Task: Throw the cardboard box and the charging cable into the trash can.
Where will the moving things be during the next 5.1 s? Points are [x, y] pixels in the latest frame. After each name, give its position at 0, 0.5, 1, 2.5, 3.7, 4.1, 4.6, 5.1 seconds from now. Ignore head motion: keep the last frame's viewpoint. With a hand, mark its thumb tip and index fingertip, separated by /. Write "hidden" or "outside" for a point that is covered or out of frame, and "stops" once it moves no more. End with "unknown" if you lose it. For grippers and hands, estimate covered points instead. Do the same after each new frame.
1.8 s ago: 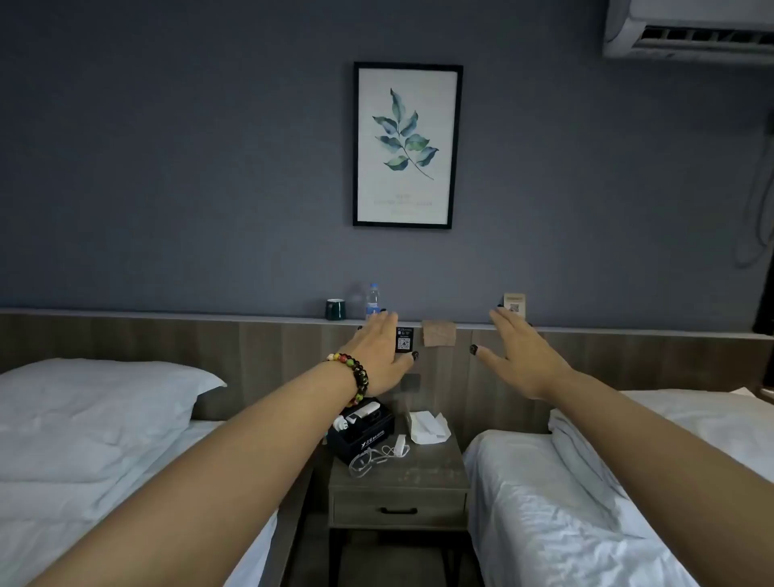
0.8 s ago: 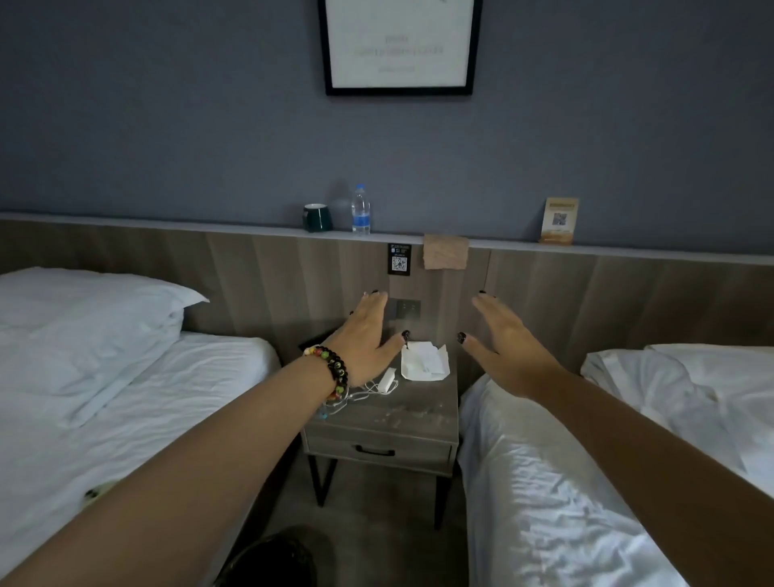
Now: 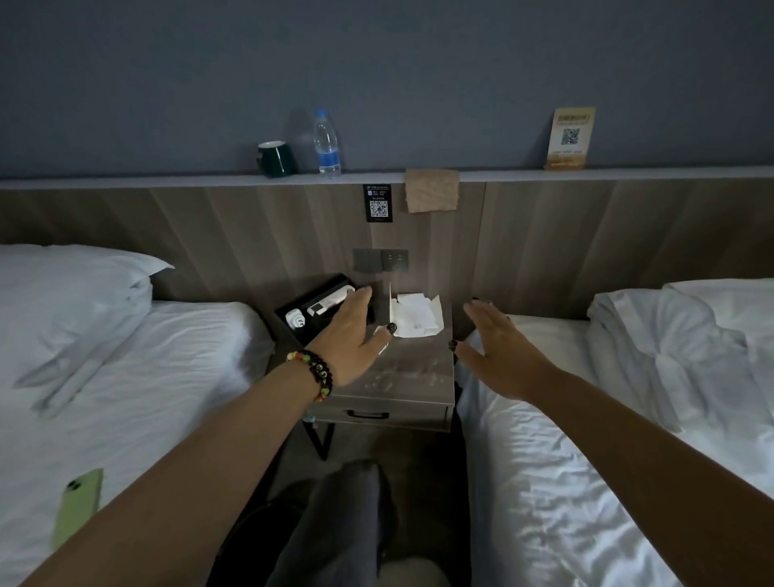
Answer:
white printed paper leaflet: [415, 313] [415, 313] [415, 313] [411, 312] [393, 337] [370, 369] [381, 361] [384, 366]
left hand: [384, 328]/[367, 287] [378, 261]/[370, 240] [367, 248]/[361, 233] [393, 299]/[388, 286] [360, 346]/[360, 328] [366, 399]/[360, 368] [380, 388]/[376, 366] [374, 392]/[372, 368]
right hand: [457, 339]/[464, 299] [418, 268]/[430, 249] [398, 251]/[414, 241] [409, 312]/[426, 297] [386, 329]/[388, 329] [366, 363]/[369, 356] [376, 366]/[382, 348] [385, 366]/[388, 343]

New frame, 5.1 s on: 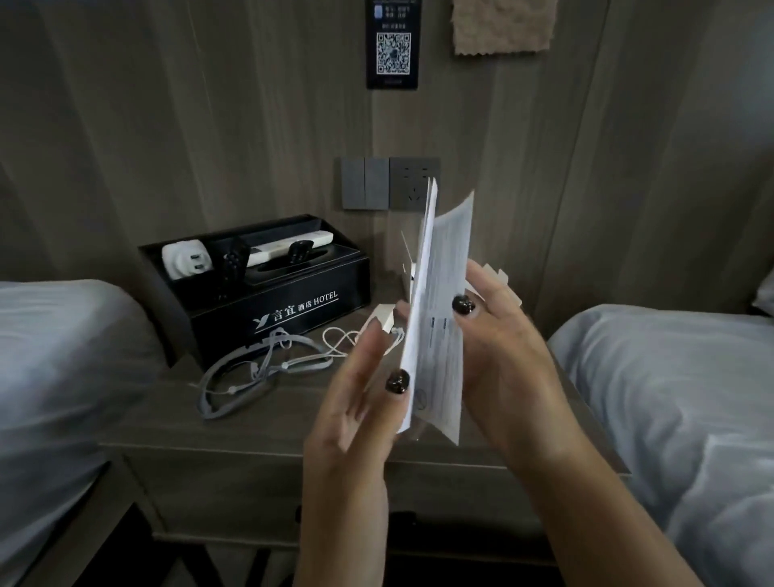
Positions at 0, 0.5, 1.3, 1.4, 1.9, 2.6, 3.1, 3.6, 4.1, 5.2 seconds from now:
white printed paper leaflet: [435, 312] [319, 373] outside hidden hidden hidden hidden hidden hidden hidden
thin gray cord: [296, 353] [296, 353] [296, 353] [296, 353] [296, 353] [322, 317] [346, 283] [264, 303] [279, 310] [237, 341]
left hand: [415, 397]/[394, 319] [291, 460]/[269, 397] outside outside [115, 527]/[145, 528] [336, 331]/[334, 347] [329, 261]/[349, 282] [202, 327]/[210, 303] [257, 324]/[290, 331] [223, 310]/[233, 306]
right hand: [442, 310]/[438, 262] [327, 347]/[301, 323] outside outside [283, 376]/[295, 440] [426, 299]/[455, 336] [367, 328]/[370, 317] [324, 306]/[324, 320] [296, 297]/[293, 303] [383, 344]/[381, 338]

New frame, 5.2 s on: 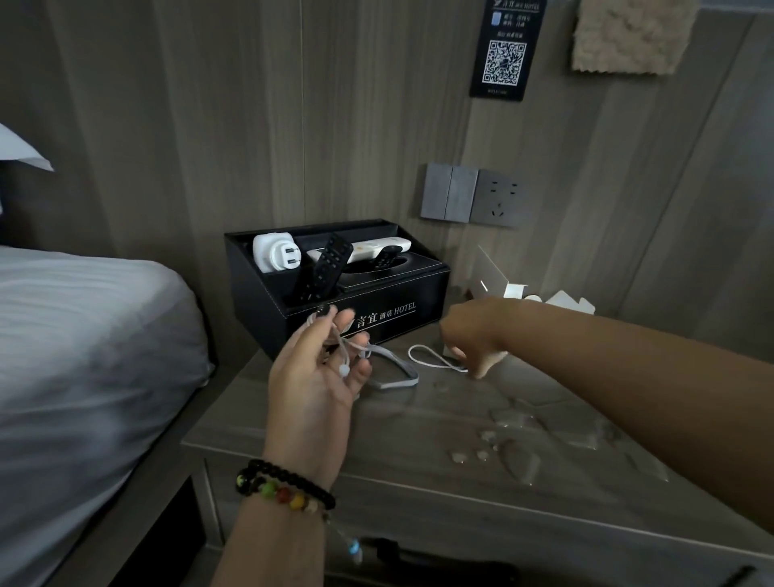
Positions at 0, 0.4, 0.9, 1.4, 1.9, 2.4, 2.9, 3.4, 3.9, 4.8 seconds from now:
white charging cable: [435, 358] [434, 358] [440, 294] [457, 198] [481, 282] [178, 550] outside outside outside hidden
thin gray cord: [339, 347] [360, 346] [358, 349] [368, 344] [420, 370] outside outside outside outside hidden
thin gray cord: [339, 373] [339, 373] [339, 373] [339, 373] [339, 373] [339, 373] [339, 373] [339, 373] [339, 373] [369, 350]
left hand: [335, 313]/[345, 310] [359, 313]/[364, 304] [353, 320]/[362, 304] [371, 319]/[371, 288] [462, 378]/[475, 378] outside outside outside outside [356, 361]/[357, 365]
right hand: [471, 366]/[467, 360] [471, 367]/[472, 365] [453, 318]/[459, 311] [453, 208]/[458, 208] [477, 298]/[511, 313] outside outside outside outside [486, 453]/[482, 454]

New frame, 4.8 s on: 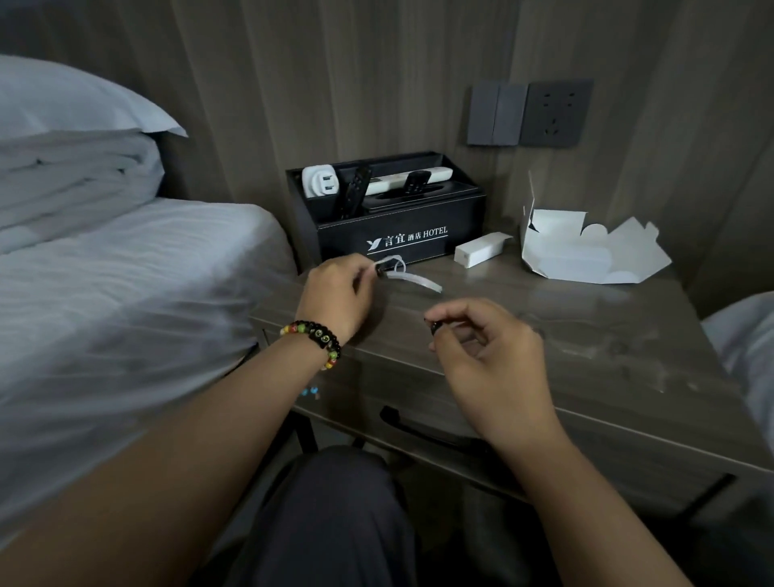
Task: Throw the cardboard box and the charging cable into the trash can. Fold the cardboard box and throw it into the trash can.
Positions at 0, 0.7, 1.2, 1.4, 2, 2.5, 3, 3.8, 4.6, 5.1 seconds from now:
small narrow white carton: [481, 249] [481, 249] [481, 249] [481, 249] [481, 249] [481, 249] [481, 249] [481, 249] [498, 243] [480, 212]
gray plastic goggle-shaped frame: [393, 276] [364, 287] [325, 341] [276, 381] outside outside outside outside hidden hidden
thin gray cord: [392, 264] [345, 290] [252, 321] [182, 347] outside hidden hidden hidden hidden hidden
left hand: [369, 267]/[373, 272] [326, 293]/[342, 287] [219, 269]/[221, 297] [103, 291]/[138, 323] outside outside outside [198, 435]/[215, 440] [489, 247]/[478, 235] [466, 230]/[455, 239]
right hand: [442, 329]/[423, 319] [390, 286]/[406, 256] [413, 275]/[426, 336] [386, 301]/[386, 364] [179, 471]/[180, 511] [166, 493]/[174, 524] outside/[140, 583] [232, 410]/[235, 360] [505, 307]/[517, 251] [542, 289]/[557, 243]

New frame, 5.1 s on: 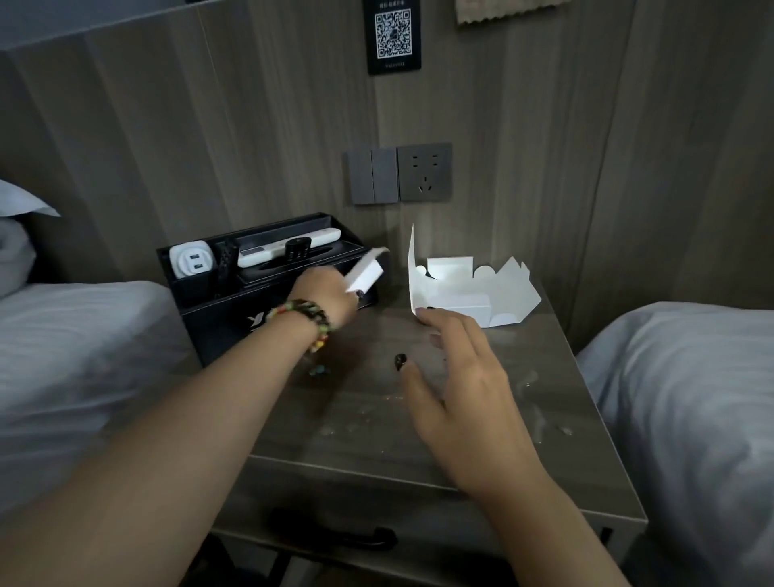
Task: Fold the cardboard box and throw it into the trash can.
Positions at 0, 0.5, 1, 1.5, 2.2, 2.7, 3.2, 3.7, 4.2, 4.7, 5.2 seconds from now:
large white unfolded cardboard box: [472, 293] [472, 293] [472, 293] [472, 293] [472, 293] [472, 293] [477, 281] [489, 274] [418, 126] [67, 339] outside
small narrow white carton: [364, 272] [361, 383] [313, 404] [303, 416] [314, 418] [293, 416] [267, 384] [221, 371] [196, 396] outside outside
left hand: [353, 292]/[344, 301] [328, 409]/[363, 395] [306, 412]/[309, 364] [313, 422]/[293, 363] [315, 424]/[303, 372] [302, 421]/[287, 373] [288, 383]/[264, 339] [245, 365]/[225, 332] [229, 387]/[201, 353] outside outside
right hand: [403, 360]/[412, 310] [412, 331]/[388, 307] [375, 377]/[361, 353] [353, 394]/[335, 380] [352, 394]/[344, 386] [327, 427]/[306, 394] [381, 291]/[424, 258] [436, 292]/[431, 291] [418, 143]/[399, 144] [27, 436]/outside outside

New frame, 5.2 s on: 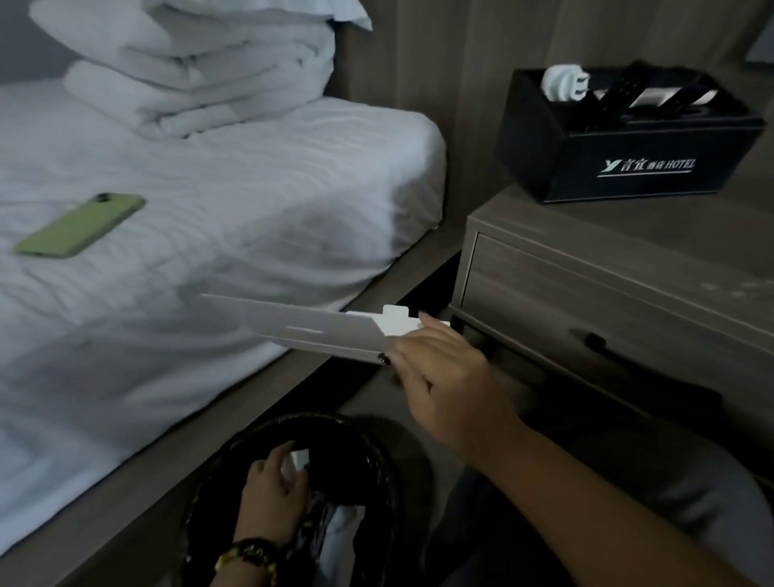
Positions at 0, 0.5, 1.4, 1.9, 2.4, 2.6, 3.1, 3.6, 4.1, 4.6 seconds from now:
large white unfolded cardboard box: [339, 327] [397, 254] outside outside outside outside outside outside outside outside
left hand: [305, 471]/[297, 443] [321, 363]/[330, 363] outside outside outside outside/[763, 73] outside [749, 97]/[769, 57] outside outside
right hand: [404, 345]/[390, 339] [491, 293]/[490, 327] outside outside outside outside outside outside outside outside

